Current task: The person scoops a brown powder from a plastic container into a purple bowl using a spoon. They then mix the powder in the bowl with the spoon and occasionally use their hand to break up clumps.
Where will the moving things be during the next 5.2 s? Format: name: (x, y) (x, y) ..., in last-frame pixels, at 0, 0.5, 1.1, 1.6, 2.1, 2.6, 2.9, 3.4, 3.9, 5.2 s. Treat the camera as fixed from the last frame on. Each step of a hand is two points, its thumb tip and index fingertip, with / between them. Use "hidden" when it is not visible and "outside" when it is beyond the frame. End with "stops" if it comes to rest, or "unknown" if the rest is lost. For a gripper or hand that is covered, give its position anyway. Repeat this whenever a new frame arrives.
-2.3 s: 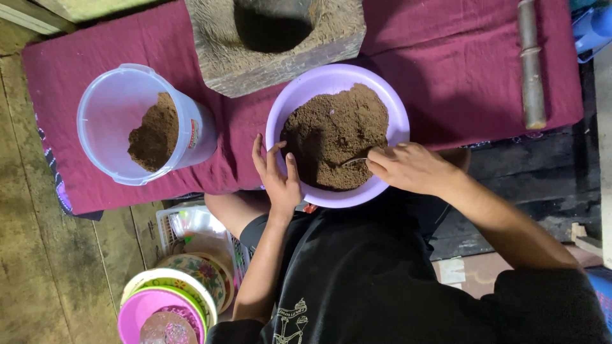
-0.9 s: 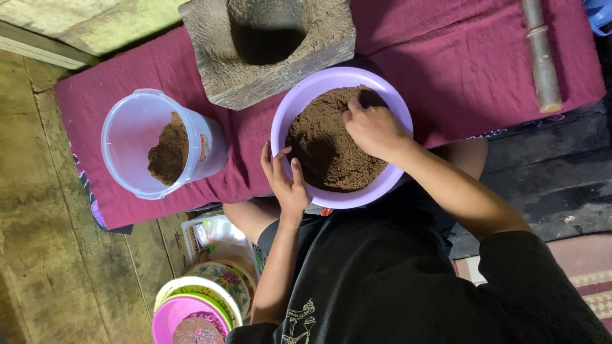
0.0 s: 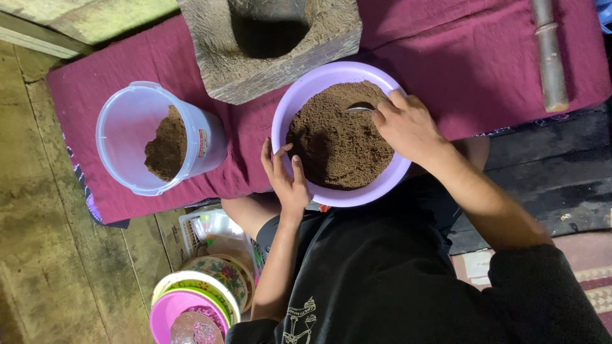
metal spoon: (371, 109) (384, 111) (384, 111) (384, 111) (384, 111) (384, 111) (384, 111) (377, 108) (348, 85) (351, 110)
left hand: (293, 154)/(291, 146) (292, 154)/(290, 146) (290, 155)/(288, 144) (282, 158)/(278, 146) (275, 159)/(274, 146) (278, 159)/(276, 147) (280, 161)/(279, 149) (287, 161)/(283, 150) (278, 172)/(257, 157) (278, 171)/(265, 156)
right hand: (382, 119)/(377, 116) (337, 138)/(339, 132) (342, 140)/(339, 133) (321, 118)/(324, 122) (262, 12)/(266, 2) (283, 24)/(275, 5) (314, 68)/(314, 68) (389, 132)/(386, 116) (357, 98)/(346, 86) (357, 130)/(356, 128)

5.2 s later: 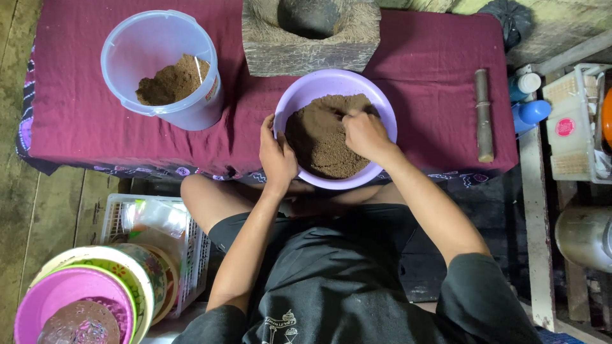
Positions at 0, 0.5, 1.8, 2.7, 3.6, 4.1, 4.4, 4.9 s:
metal spoon: (344, 116) (351, 142) (334, 129) (355, 107) (331, 129) (360, 142) (350, 119) (378, 124)
right hand: (348, 129)/(346, 129) (369, 147)/(358, 146) (340, 130)/(334, 131) (366, 119)/(361, 113) (346, 133)/(336, 132) (379, 141)/(369, 144) (363, 125)/(355, 121) (386, 135)/(387, 131)

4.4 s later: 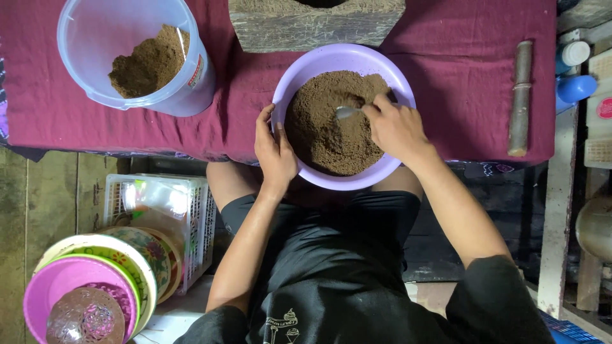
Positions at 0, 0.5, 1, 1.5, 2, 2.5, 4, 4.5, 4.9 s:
metal spoon: (361, 111) (394, 115) (347, 132) (360, 118) (369, 106) (374, 107) (374, 107) (368, 108) (365, 109)
right hand: (375, 117)/(366, 113) (402, 130)/(404, 124) (353, 136)/(350, 138) (368, 115)/(361, 121) (376, 112)/(381, 111) (337, 130)/(337, 124) (364, 80)/(366, 74) (375, 114)/(377, 109) (378, 115)/(373, 114)

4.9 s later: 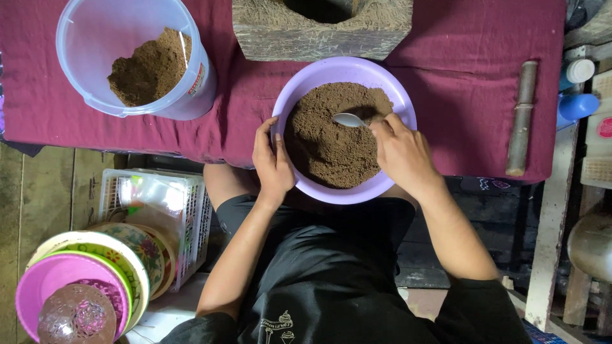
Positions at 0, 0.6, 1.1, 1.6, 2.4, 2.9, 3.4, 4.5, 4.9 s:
metal spoon: (365, 125) (355, 143) (356, 147) (371, 148) (371, 148) (371, 148) (371, 148) (369, 148) (379, 120)
left hand: (274, 133)/(277, 118) (274, 135)/(275, 118) (273, 135)/(275, 120) (274, 135)/(276, 120) (274, 136)/(285, 121) (277, 135)/(288, 121) (276, 135)/(285, 120) (290, 129)/(288, 116) (290, 130)/(285, 118)
right hand: (378, 133)/(373, 131) (364, 140)/(358, 141) (352, 152)/(352, 151) (341, 149)/(337, 148) (349, 113)/(349, 115) outside outside (374, 156)/(377, 153) (388, 139)/(390, 132)

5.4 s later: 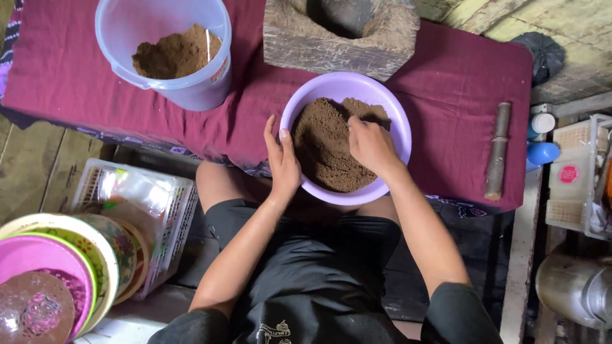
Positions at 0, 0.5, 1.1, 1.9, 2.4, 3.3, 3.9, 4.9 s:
metal spoon: (371, 136) (358, 143) (345, 120) (346, 167) (356, 127) (362, 159) (361, 153) (366, 155)
right hand: (351, 133)/(351, 131) (384, 159)/(377, 156) (350, 118)/(344, 120) (377, 173)/(356, 169) (368, 137)/(362, 133) (368, 163)/(371, 168) (365, 147)/(362, 143) (351, 144)/(348, 149)

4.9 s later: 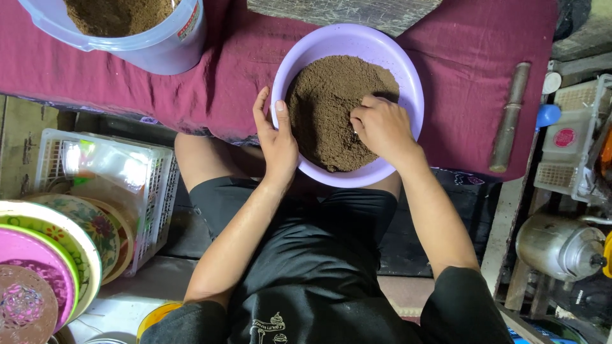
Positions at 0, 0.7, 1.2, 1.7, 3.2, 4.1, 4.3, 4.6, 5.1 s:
metal spoon: (363, 133) (363, 133) (363, 133) (363, 133) (363, 133) (363, 133) (375, 134) (376, 122) (378, 86)
left hand: (276, 104)/(263, 89) (277, 104)/(262, 89) (277, 104)/(262, 90) (278, 103)/(263, 89) (306, 108)/(301, 117) (319, 112)/(317, 98) (318, 108)/(312, 91) (306, 107)/(298, 85) (305, 106)/(294, 84)
right hand: (356, 118)/(352, 122) (339, 169)/(329, 169) (338, 168)/(334, 168) (325, 155)/(322, 151) outside (367, 121)/(374, 110) (373, 141)/(379, 134) (394, 143)/(385, 122) (386, 119)/(393, 89)

